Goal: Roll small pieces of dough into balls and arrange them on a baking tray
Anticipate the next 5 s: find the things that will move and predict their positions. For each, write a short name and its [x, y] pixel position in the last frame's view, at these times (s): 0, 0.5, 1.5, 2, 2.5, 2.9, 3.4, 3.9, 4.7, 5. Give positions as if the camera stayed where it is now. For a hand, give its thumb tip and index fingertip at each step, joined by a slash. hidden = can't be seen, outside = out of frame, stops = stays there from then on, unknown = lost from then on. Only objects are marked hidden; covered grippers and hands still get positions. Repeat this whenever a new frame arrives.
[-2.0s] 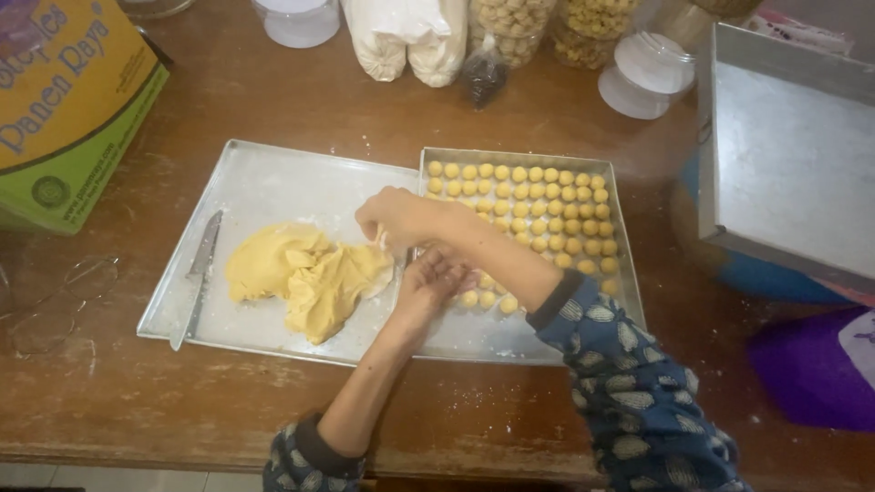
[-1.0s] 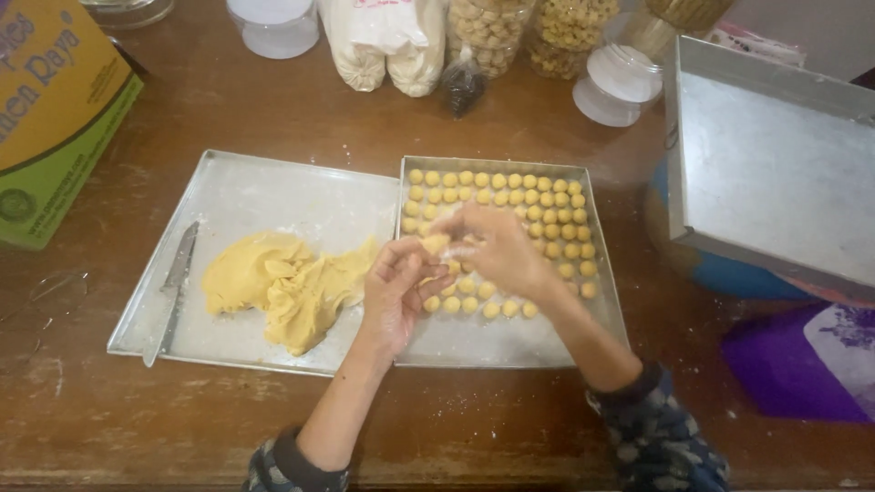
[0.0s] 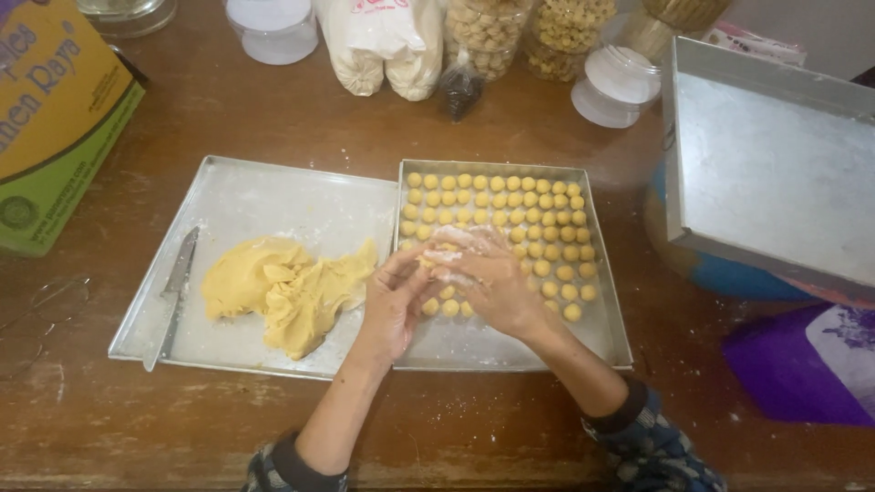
small yellow dough ball: [435, 256] hidden hidden [431, 274] [442, 277] [435, 280] [427, 284] [419, 287] [571, 257] [618, 296]
left hand: [428, 267]/[428, 246] [331, 248]/[395, 212] [332, 249]/[402, 217] [403, 259]/[438, 242] [434, 264]/[452, 279] [357, 246]/[417, 235] [344, 254]/[404, 225] [378, 251]/[425, 242] [414, 262]/[456, 249] [410, 263]/[444, 248]
right hand: [436, 275]/[432, 267] [399, 302]/[393, 281] [407, 343]/[393, 295] [425, 293]/[427, 263] [427, 305]/[431, 264] [389, 360]/[373, 310] [397, 351]/[385, 304] [413, 311]/[410, 277] [553, 280]/[563, 247] [609, 309]/[614, 292]

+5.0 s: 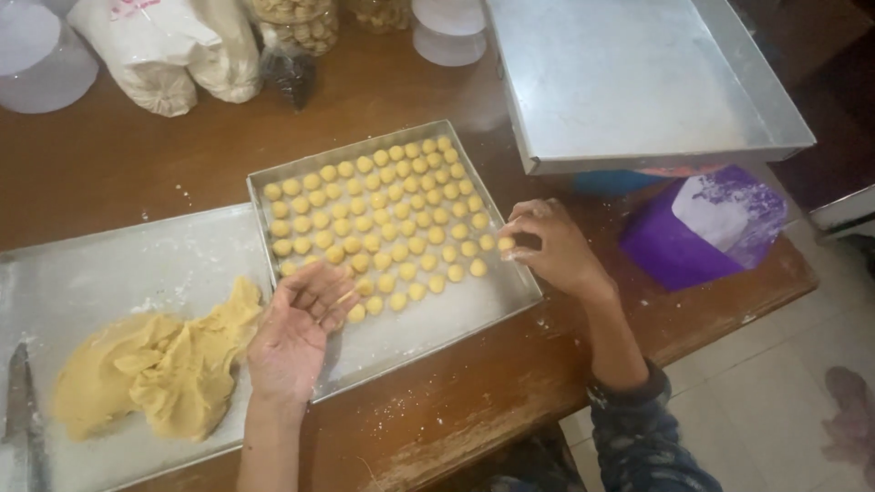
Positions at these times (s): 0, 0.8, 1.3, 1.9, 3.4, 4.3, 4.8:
small yellow dough ball: [506, 245] [500, 254] [504, 256] [493, 260] stops
small yellow dough ball: hidden hidden hidden hidden [208, 284] [228, 249] [305, 294]
left hand: [277, 298]/[315, 264] [261, 298]/[291, 264] [265, 297]/[290, 266] [324, 293]/[326, 266] [328, 289]/[336, 273] [232, 289]/[273, 266] [302, 285]/[301, 269]
right hand: [506, 257]/[506, 239] [509, 255]/[503, 254] [518, 244]/[508, 252] [254, 326]/[212, 306] [214, 297]/[192, 278] [248, 273]/[214, 226] [311, 315]/[315, 294]

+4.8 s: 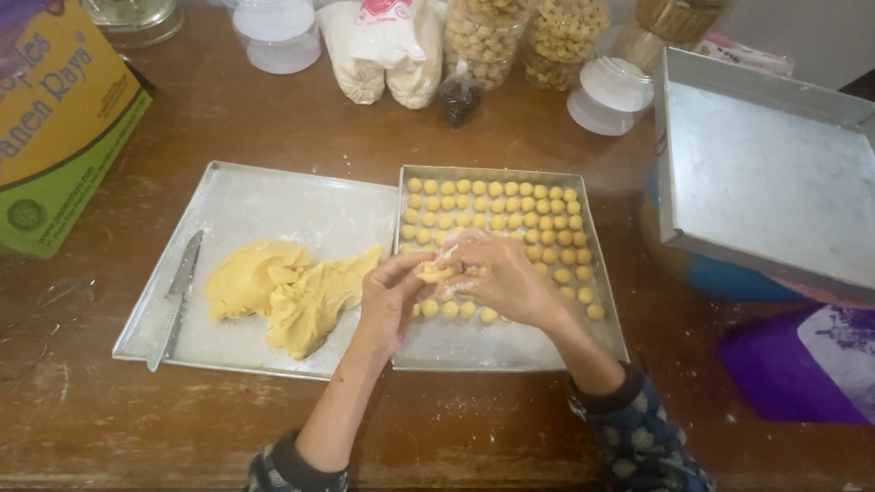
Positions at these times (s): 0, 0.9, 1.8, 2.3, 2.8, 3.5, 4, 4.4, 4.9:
small yellow dough ball: [433, 272] [432, 263] [428, 262] [427, 251] hidden hidden hidden hidden hidden
left hand: [429, 265]/[431, 253] [426, 265]/[434, 245] [416, 262]/[416, 261] [408, 255]/[409, 249] [402, 254]/[407, 246] [360, 250]/[426, 228] [356, 239]/[421, 214] [363, 240]/[431, 221] [358, 247]/[415, 224]
right hand: [439, 289]/[449, 273] [446, 272]/[446, 267] [446, 269]/[449, 246] [307, 285]/[280, 268] [388, 254]/[369, 237] [412, 336]/[405, 280] [407, 401]/[374, 331] [401, 355]/[380, 292] [405, 379]/[386, 325]

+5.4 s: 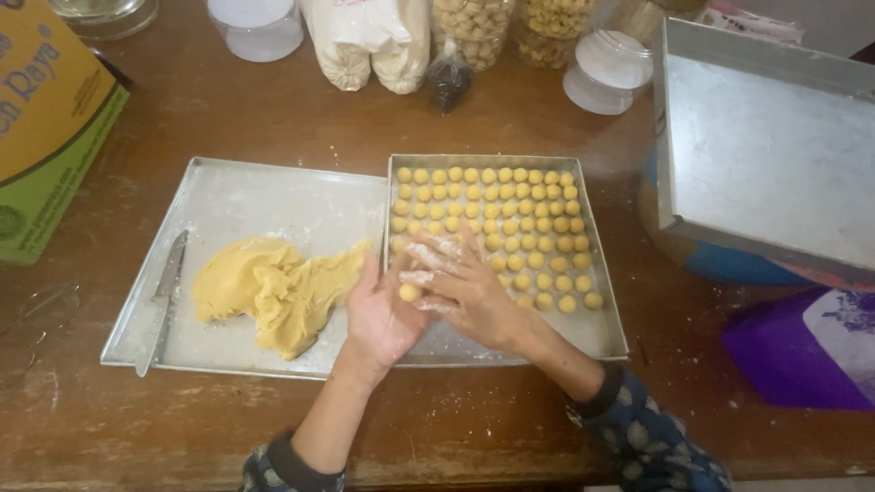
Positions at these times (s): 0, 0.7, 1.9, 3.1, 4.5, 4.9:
small yellow dough ball: [409, 291] [419, 295] hidden [431, 286] [399, 330] [399, 330]
left hand: [368, 251]/[416, 237] [369, 252]/[437, 241] [357, 251]/[420, 229] [330, 235]/[367, 217] [293, 241]/[323, 221] [294, 242]/[322, 222]
right hand: [409, 308]/[402, 277] [401, 318]/[402, 282] [392, 352]/[394, 327] [432, 309]/[424, 282] [393, 278]/[391, 264] [358, 269]/[358, 245]

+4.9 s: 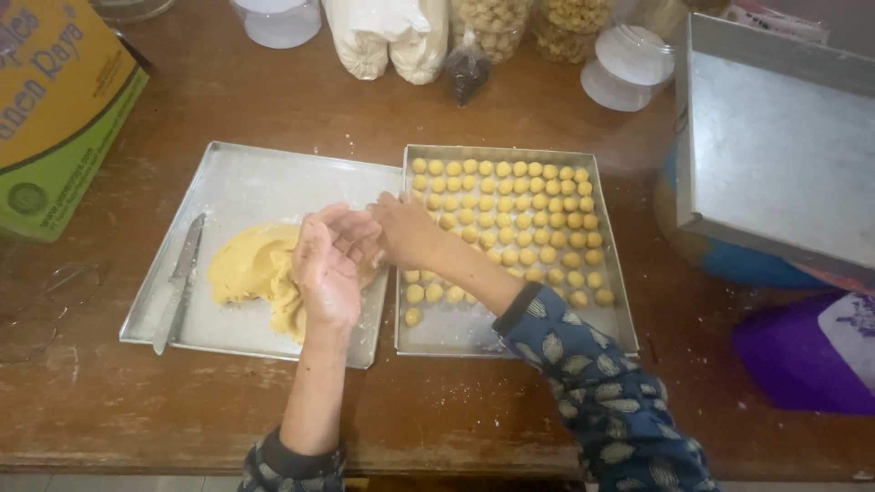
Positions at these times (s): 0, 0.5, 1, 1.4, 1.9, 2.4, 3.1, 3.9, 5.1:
small yellow dough ball: hidden [375, 221] [395, 206] [427, 236] [425, 252] [424, 255] [436, 259] [434, 266] [420, 242]
left hand: [314, 225]/[341, 206] [328, 216]/[342, 207] [346, 217]/[351, 207] [413, 245]/[408, 231] [411, 240]/[430, 237] [411, 245]/[416, 245] [428, 261]/[441, 241] [420, 244]/[440, 247] [410, 245]/[423, 226]
right hand: [371, 256]/[373, 232] [375, 246]/[358, 225] [387, 234]/[378, 199] [421, 266]/[424, 229] [429, 262]/[439, 237] [431, 273]/[423, 243] [432, 268]/[436, 254] [434, 278]/[433, 254] [474, 221]/[463, 213]

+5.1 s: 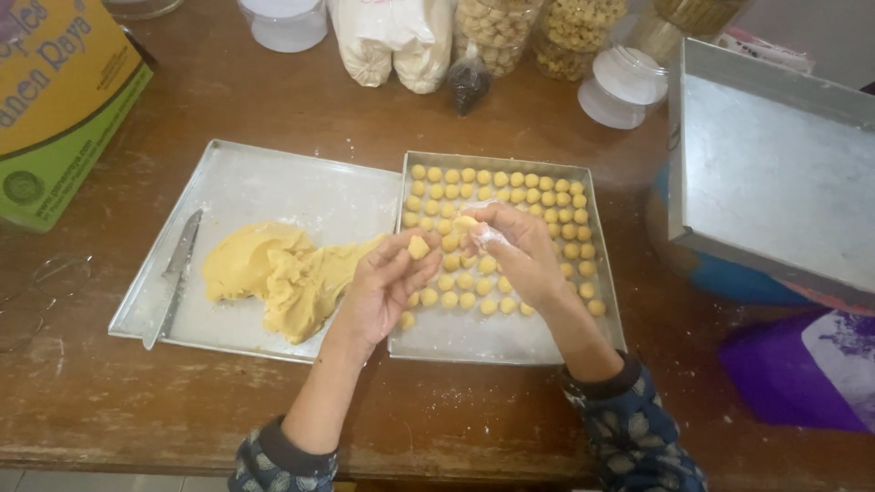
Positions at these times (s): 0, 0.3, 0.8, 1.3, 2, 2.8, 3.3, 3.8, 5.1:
small yellow dough ball: [418, 247] [409, 251] [401, 252] hidden hidden [413, 281] [455, 272] [456, 271] [424, 322]
left hand: [409, 250]/[422, 232] [419, 261]/[421, 233] [386, 252]/[396, 227] [350, 218]/[423, 197] [337, 228]/[400, 194] [371, 237]/[437, 218] [445, 262]/[469, 258] [447, 257]/[460, 286] [380, 229]/[415, 225]
right hand: [473, 229]/[463, 220] [415, 265]/[406, 237] [384, 284]/[376, 229] [408, 333]/[398, 267] [417, 347]/[408, 282] [419, 313]/[406, 271] [440, 293]/[444, 256] [444, 292]/[448, 255] [427, 336]/[433, 326]

